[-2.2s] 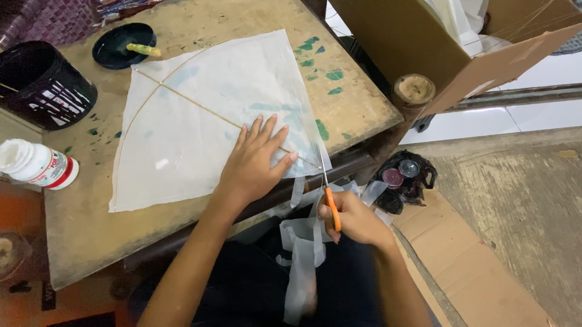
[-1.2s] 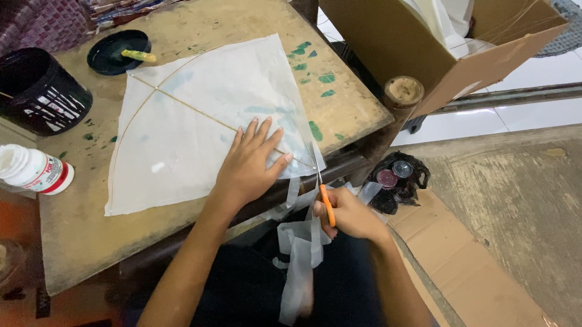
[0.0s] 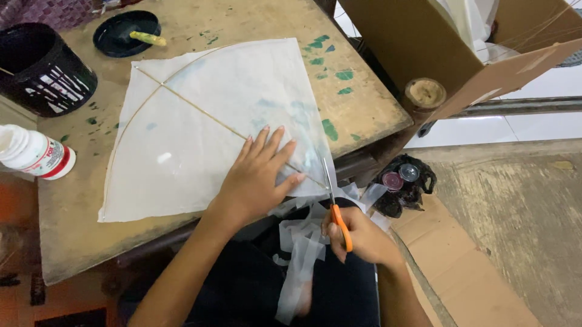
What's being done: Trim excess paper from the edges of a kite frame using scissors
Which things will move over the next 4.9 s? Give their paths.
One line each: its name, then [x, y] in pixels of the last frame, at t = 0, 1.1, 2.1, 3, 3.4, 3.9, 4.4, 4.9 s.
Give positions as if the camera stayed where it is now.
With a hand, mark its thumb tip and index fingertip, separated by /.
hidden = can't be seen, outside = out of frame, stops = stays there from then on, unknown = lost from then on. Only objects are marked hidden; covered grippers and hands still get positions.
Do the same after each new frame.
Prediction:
orange-handled scissors: [335, 208] [333, 240] [332, 237] [332, 232] [332, 230] [332, 236] stops
white paper kite with bamboo frame: [224, 130] [226, 151] [227, 149] [227, 151] [226, 153] [224, 156] [224, 162] [222, 164]
left hand: [302, 177]/[293, 144] [306, 164]/[300, 135] [289, 156]/[283, 128] [291, 162]/[282, 130] [292, 164]/[281, 131] [291, 169]/[282, 135] [292, 176]/[283, 141] [290, 179]/[282, 142]
right hand: [324, 227]/[329, 244] [327, 264]/[320, 267] [330, 265]/[319, 267] [321, 254]/[319, 260] [326, 252]/[318, 259] [319, 260]/[323, 266] [325, 264]/[321, 269] [318, 264]/[328, 275]

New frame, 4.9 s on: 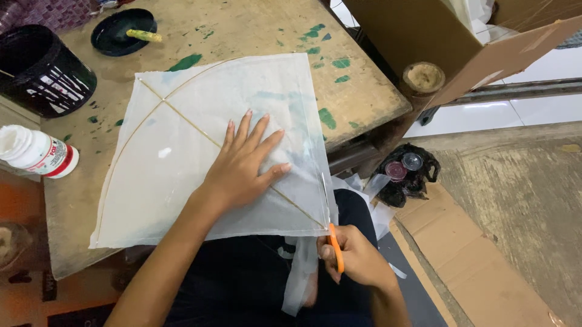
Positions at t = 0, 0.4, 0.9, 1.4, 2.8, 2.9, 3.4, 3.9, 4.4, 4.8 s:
white paper kite with bamboo frame: [221, 154] [221, 164] [221, 167] [220, 167] [219, 172] [218, 173] [220, 181] [221, 182] [220, 180] [222, 186]
left hand: [288, 167]/[279, 131] [290, 179]/[281, 141] [290, 181]/[282, 143] [290, 181]/[281, 144] [290, 189]/[281, 148] [290, 188]/[281, 149] [296, 201]/[287, 158] [289, 172]/[282, 140] [285, 171]/[281, 140] [286, 179]/[283, 145]

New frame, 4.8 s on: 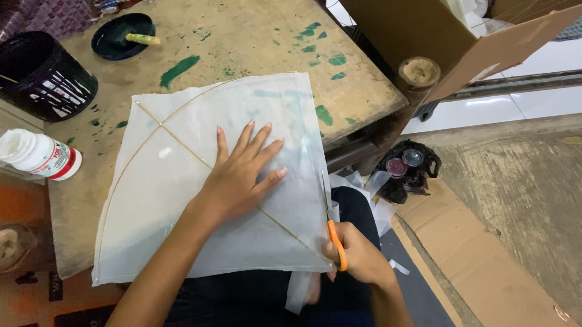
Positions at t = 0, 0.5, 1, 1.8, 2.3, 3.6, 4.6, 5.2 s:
white paper kite with bamboo frame: [220, 183] [220, 185] [219, 190] [221, 194] [222, 201] [224, 205] [222, 203] [217, 211]
left hand: [283, 174]/[280, 141] [284, 178]/[281, 144] [285, 183]/[281, 147] [286, 189]/[283, 153] [289, 198]/[286, 161] [291, 208]/[289, 169] [291, 180]/[295, 145] [290, 192]/[291, 155]

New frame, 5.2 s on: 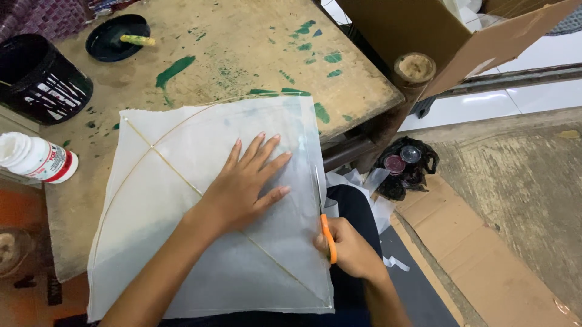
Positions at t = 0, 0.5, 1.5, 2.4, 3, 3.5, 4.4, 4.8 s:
white paper kite with bamboo frame: [215, 210] [213, 210] [211, 220] [212, 229] [213, 235] [210, 238] stops
left hand: [288, 190]/[288, 152] [285, 191]/[286, 153] [274, 185]/[269, 147] [277, 199]/[272, 159] [276, 208]/[274, 167] [275, 209]/[272, 170] [275, 204]/[269, 163] [276, 188]/[272, 151]
right hand: [313, 236]/[326, 253] [307, 242]/[322, 254] [305, 242]/[320, 256] [305, 243]/[318, 253] [310, 237]/[323, 254] [304, 243]/[313, 257] [304, 240]/[322, 255] [312, 240]/[319, 256]

